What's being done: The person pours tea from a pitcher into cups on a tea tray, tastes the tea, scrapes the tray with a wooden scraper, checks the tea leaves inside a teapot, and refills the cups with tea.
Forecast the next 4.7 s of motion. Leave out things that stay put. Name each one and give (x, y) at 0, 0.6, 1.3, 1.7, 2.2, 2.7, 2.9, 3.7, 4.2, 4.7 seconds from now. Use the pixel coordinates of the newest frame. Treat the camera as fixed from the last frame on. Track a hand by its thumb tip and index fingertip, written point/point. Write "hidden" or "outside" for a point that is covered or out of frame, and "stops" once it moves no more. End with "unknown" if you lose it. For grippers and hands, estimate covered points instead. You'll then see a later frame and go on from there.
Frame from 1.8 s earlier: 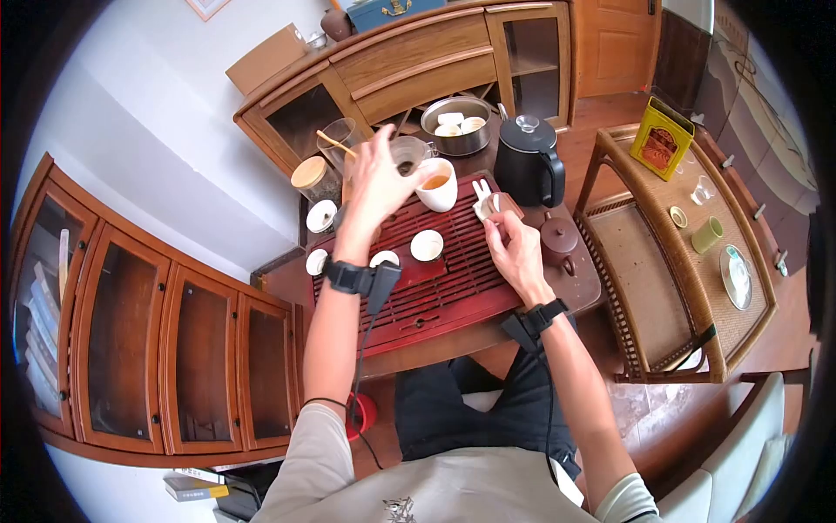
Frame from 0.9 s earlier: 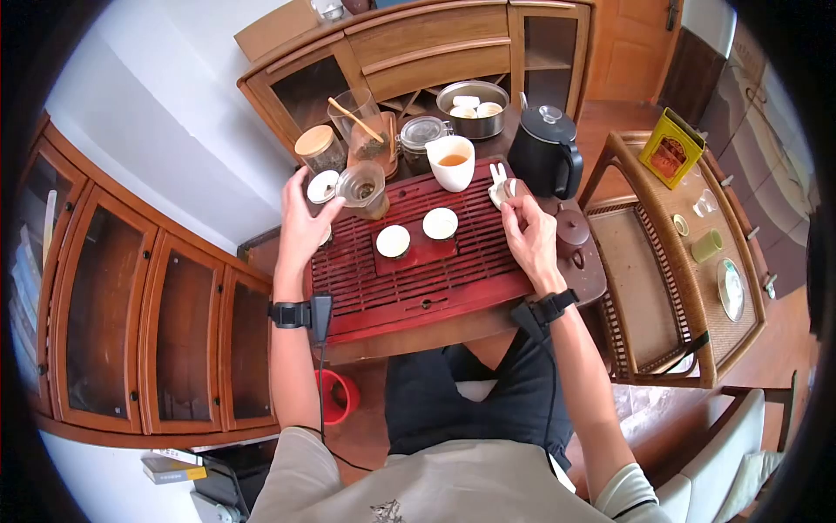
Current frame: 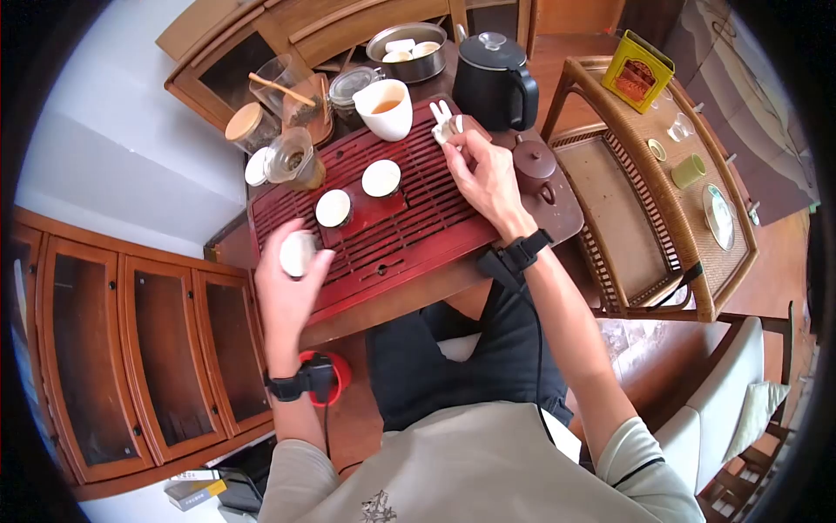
small white-lined teacup: (298, 254) (400, 247) stops
left hand: (323, 252)/(300, 224) (432, 259)/(406, 213) (431, 264)/(397, 211) (434, 260)/(400, 210) (434, 262)/(400, 211) (433, 263)/(398, 211) (433, 262)/(397, 208) (431, 259)/(402, 212) stops
right hand: (448, 150)/(455, 147) (445, 149)/(452, 149) (441, 156)/(446, 145) (445, 155)/(435, 163) (457, 150)/(441, 171) (449, 147)/(436, 162) (449, 147)/(436, 160) (445, 150)/(442, 150) (445, 154)/(443, 158) (443, 152)/(440, 157)

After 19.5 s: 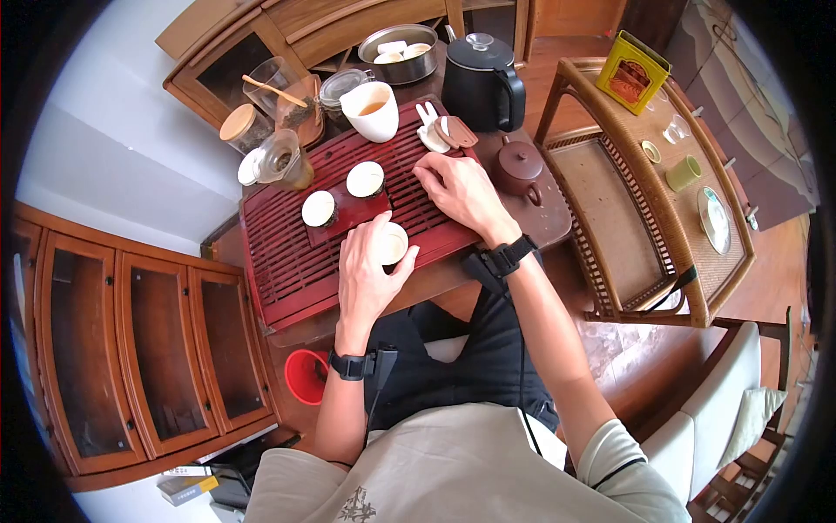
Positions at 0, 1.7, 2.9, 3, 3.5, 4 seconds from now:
small white-lined teacup: (388, 243) (388, 245) (356, 250) (323, 250) (257, 239) (251, 254)
left hand: (411, 248)/(390, 213) (411, 250)/(387, 214) (385, 252)/(351, 218) (356, 252)/(314, 216) (288, 235)/(245, 207) (276, 249)/(244, 229)

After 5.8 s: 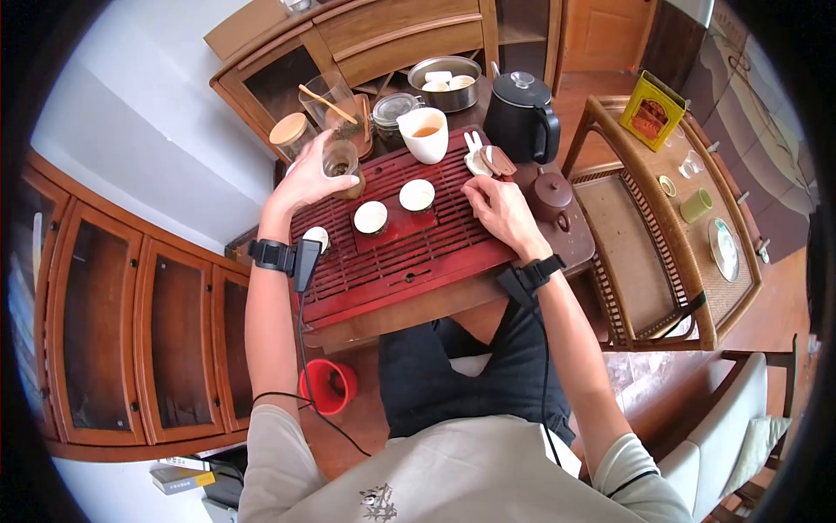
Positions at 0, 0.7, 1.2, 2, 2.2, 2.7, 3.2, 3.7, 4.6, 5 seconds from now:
clear glass tea strainer: (337, 158) (312, 151) (299, 166) (297, 176) stops
glass cup with tea: (346, 179) (324, 175) (311, 188) stops
left hand: (356, 182)/(329, 131) (337, 162)/(292, 133) (322, 171)/(281, 146) (325, 157)/(288, 136) (340, 146)/(317, 121) (380, 240)/(389, 248) (375, 246)/(387, 263) (392, 161)/(375, 148) (427, 148)/(430, 112) (444, 143)/(413, 96)

